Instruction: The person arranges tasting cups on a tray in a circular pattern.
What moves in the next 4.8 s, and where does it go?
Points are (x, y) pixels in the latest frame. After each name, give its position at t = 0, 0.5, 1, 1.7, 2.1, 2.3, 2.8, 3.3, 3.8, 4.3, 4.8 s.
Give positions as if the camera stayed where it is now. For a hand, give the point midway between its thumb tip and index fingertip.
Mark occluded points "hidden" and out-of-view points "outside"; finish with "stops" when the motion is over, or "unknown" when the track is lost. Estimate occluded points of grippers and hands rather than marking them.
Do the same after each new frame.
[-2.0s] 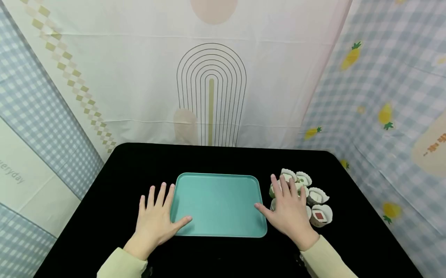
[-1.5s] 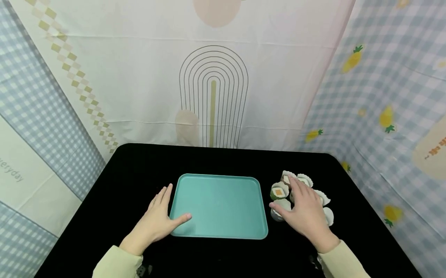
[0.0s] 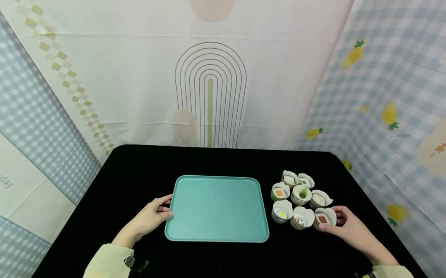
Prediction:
paper cup with red square: (325, 219) (325, 219) (326, 219) (334, 215) (338, 201) (328, 193) (295, 187) (270, 186) (250, 188) (234, 190) (230, 189)
right hand: (326, 216) (322, 219) (320, 218) (332, 214) (334, 201) (325, 193) (294, 186) (267, 186) (247, 189) (233, 191) (230, 191)

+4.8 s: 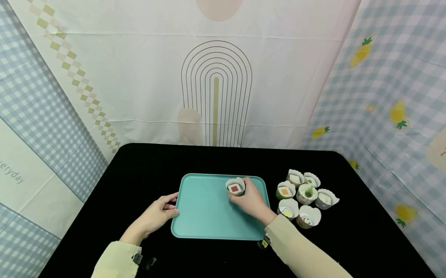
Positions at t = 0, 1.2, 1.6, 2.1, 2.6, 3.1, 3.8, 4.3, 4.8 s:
paper cup with red square: (236, 187) (228, 180) stops
right hand: (235, 189) (233, 183) (232, 181) (235, 180) (248, 180) (279, 188) (310, 203) (309, 211) (306, 215)

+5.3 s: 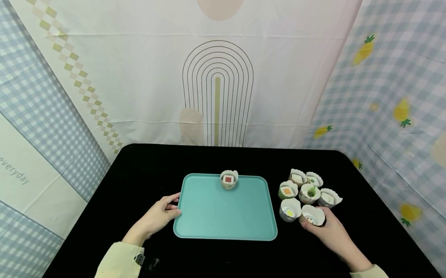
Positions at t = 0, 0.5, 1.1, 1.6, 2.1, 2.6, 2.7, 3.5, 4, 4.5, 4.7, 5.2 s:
tan paper cup with small patterned item: (312, 216) (317, 213) (316, 206) (309, 198) (276, 196) (252, 201) (251, 202) (246, 198) (244, 190) (243, 188) stops
right hand: (309, 215) (314, 212) (313, 203) (306, 197) (271, 195) (249, 200) (248, 201) (247, 196) (246, 191) (245, 188) stops

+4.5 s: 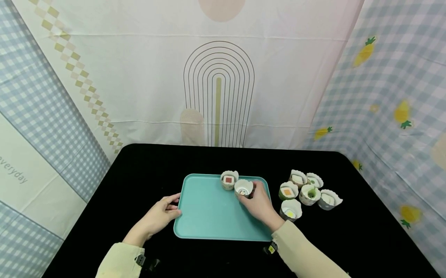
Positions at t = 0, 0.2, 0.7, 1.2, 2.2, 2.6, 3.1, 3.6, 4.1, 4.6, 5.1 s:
gray paper cup with yellow item: (291, 210) (291, 210) (291, 210) (291, 210) (291, 209) (291, 211) (288, 204) (265, 200) (255, 203) stops
right hand: (246, 189) (245, 189) (248, 187) (276, 186) (290, 207) (289, 211) (287, 203) (263, 200) (253, 203) stops

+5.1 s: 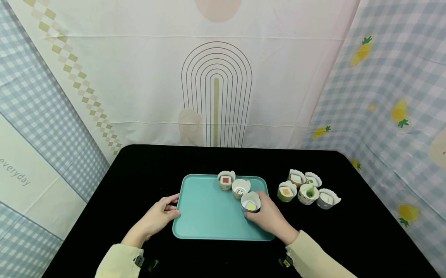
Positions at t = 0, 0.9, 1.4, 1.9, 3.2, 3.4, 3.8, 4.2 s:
gray paper cup with white square: (328, 199) (328, 199) (328, 199) (328, 199) (330, 197) (336, 193) (330, 187) (302, 190)
right hand: (249, 203) (282, 191) (317, 185) (329, 190) (326, 197) (331, 193) (327, 185) (302, 186)

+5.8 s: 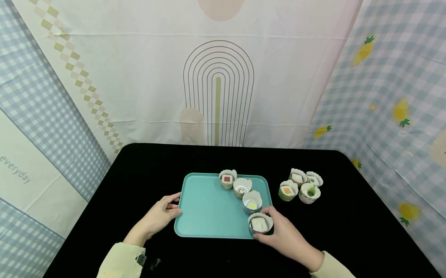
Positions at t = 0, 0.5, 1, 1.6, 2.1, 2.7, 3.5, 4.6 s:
gray paper cup with white square: (260, 225) (259, 224) (248, 222) (243, 220) stops
right hand: (258, 224) (263, 227) (253, 226) (251, 224) (269, 212) (301, 195) (315, 195) (309, 195)

